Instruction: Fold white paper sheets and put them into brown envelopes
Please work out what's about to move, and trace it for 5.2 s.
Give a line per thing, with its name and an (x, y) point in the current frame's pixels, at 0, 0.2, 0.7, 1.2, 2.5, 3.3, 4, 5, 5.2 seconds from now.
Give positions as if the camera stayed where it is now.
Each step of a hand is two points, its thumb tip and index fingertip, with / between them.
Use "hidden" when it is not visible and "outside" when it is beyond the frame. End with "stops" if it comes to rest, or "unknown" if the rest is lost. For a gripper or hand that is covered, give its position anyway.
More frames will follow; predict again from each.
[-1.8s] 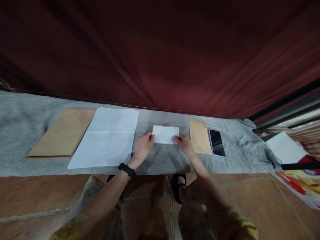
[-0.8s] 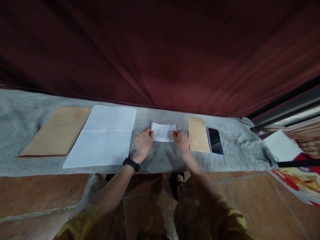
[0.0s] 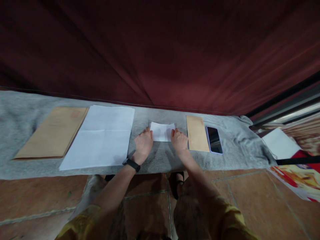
left hand: (151, 132)/(149, 133) (151, 133)/(149, 132) (150, 134)/(148, 132) (150, 134)/(149, 131) (167, 152)/(163, 139) (160, 153)/(164, 144) (160, 152)/(160, 140) (158, 154)/(153, 139) (155, 153)/(152, 140)
right hand: (174, 131)/(176, 133) (174, 131)/(176, 132) (174, 131)/(176, 131) (173, 131)/(176, 131) (173, 131)/(175, 131) (151, 144)/(151, 136) (159, 151)/(161, 139) (164, 149)/(168, 136) (155, 153)/(157, 140)

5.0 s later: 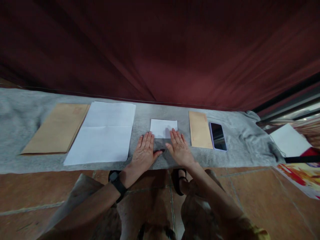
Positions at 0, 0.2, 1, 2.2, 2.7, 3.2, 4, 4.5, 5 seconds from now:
folded white paper sheet: (164, 129) (164, 128) (164, 129) (164, 128) (165, 129) (163, 129) (160, 127) (159, 130) (158, 130)
left hand: (160, 151)/(154, 136) (156, 150)/(153, 136) (159, 151)/(158, 137) (155, 140)/(156, 135) (159, 132)/(159, 125) (153, 125)/(154, 122) (162, 139)/(163, 129) (158, 150)/(152, 134) (153, 146)/(146, 132)
right hand: (166, 145)/(169, 133) (157, 150)/(158, 137) (161, 151)/(164, 138) (158, 152)/(158, 139) (158, 151)/(159, 139) (159, 152)/(159, 139) (161, 150)/(159, 138) (161, 151)/(161, 138) (167, 143)/(168, 132)

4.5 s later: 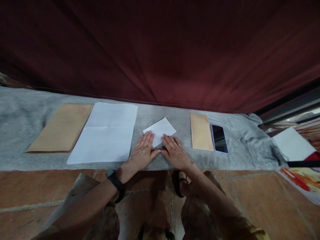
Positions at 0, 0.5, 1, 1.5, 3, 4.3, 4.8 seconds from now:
left hand: (159, 151)/(154, 135) (154, 147)/(148, 133) (157, 149)/(156, 136) (162, 159)/(159, 144) (161, 162)/(159, 145) (149, 140)/(154, 134) (158, 141)/(161, 141)
right hand: (162, 152)/(162, 139) (168, 144)/(169, 133) (162, 146)/(161, 134) (158, 142)/(156, 132) (163, 131)/(166, 122) (174, 127)/(174, 127) (166, 132)/(164, 131)

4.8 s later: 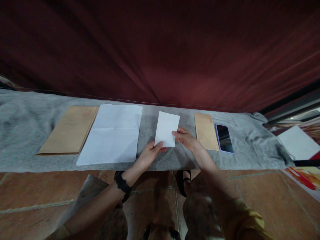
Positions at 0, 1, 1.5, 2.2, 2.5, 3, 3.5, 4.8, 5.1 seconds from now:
folded white paper sheet: (167, 129) (163, 136) (163, 138) stops
left hand: (165, 142)/(166, 141) (155, 140)/(150, 141) (149, 143)/(148, 138) (162, 146)/(164, 135) (172, 146)/(169, 132) (169, 144)/(163, 131) (162, 141)/(156, 129) (152, 146)/(156, 132) (148, 146)/(154, 131)
right hand: (172, 133)/(169, 132) (163, 139)/(160, 130) (155, 150)/(156, 137) (165, 144)/(165, 133) (166, 148)/(164, 135) (168, 143)/(167, 132) (170, 142)/(173, 132) (161, 154)/(164, 139) (165, 154)/(168, 139)

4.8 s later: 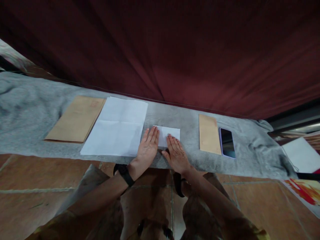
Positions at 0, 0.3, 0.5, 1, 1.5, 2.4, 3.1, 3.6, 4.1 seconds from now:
folded white paper sheet: (166, 137) (167, 137) (168, 137) (167, 136) (168, 137) (170, 136) (168, 135) (169, 136) (179, 125)
left hand: (154, 143)/(160, 129) (151, 143)/(159, 129) (154, 143)/(162, 130) (168, 161)/(166, 145) (160, 156)/(161, 142) (159, 151)/(158, 137) (155, 148)/(161, 140) (155, 146)/(160, 144) (159, 136)/(151, 118)
right hand: (163, 152)/(167, 138) (167, 152)/(171, 138) (168, 152)/(171, 138) (168, 150)/(170, 137) (162, 155)/(166, 141) (169, 151)/(174, 137) (166, 148)/(168, 139) (166, 147)/(169, 139) (180, 134)/(175, 135)

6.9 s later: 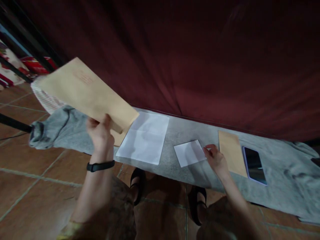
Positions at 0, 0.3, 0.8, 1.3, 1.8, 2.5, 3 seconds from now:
folded white paper sheet: (190, 153) (199, 157) stops
brown envelope with red stamp mark: (87, 93) (167, 128) (176, 132) (177, 132) (179, 138) (174, 150) (175, 149)
left hand: (111, 117)/(107, 114) (169, 136)/(165, 133) (177, 140)/(174, 136) (180, 145)/(177, 143) (187, 163)/(191, 150) (180, 164)/(188, 143) (180, 159)/(189, 141)
right hand: (203, 149)/(204, 149) (188, 147)/(186, 142) (190, 148)/(189, 144) (193, 144)/(192, 145) (199, 146)/(197, 144) (193, 150)/(191, 148) (201, 147)/(201, 146)

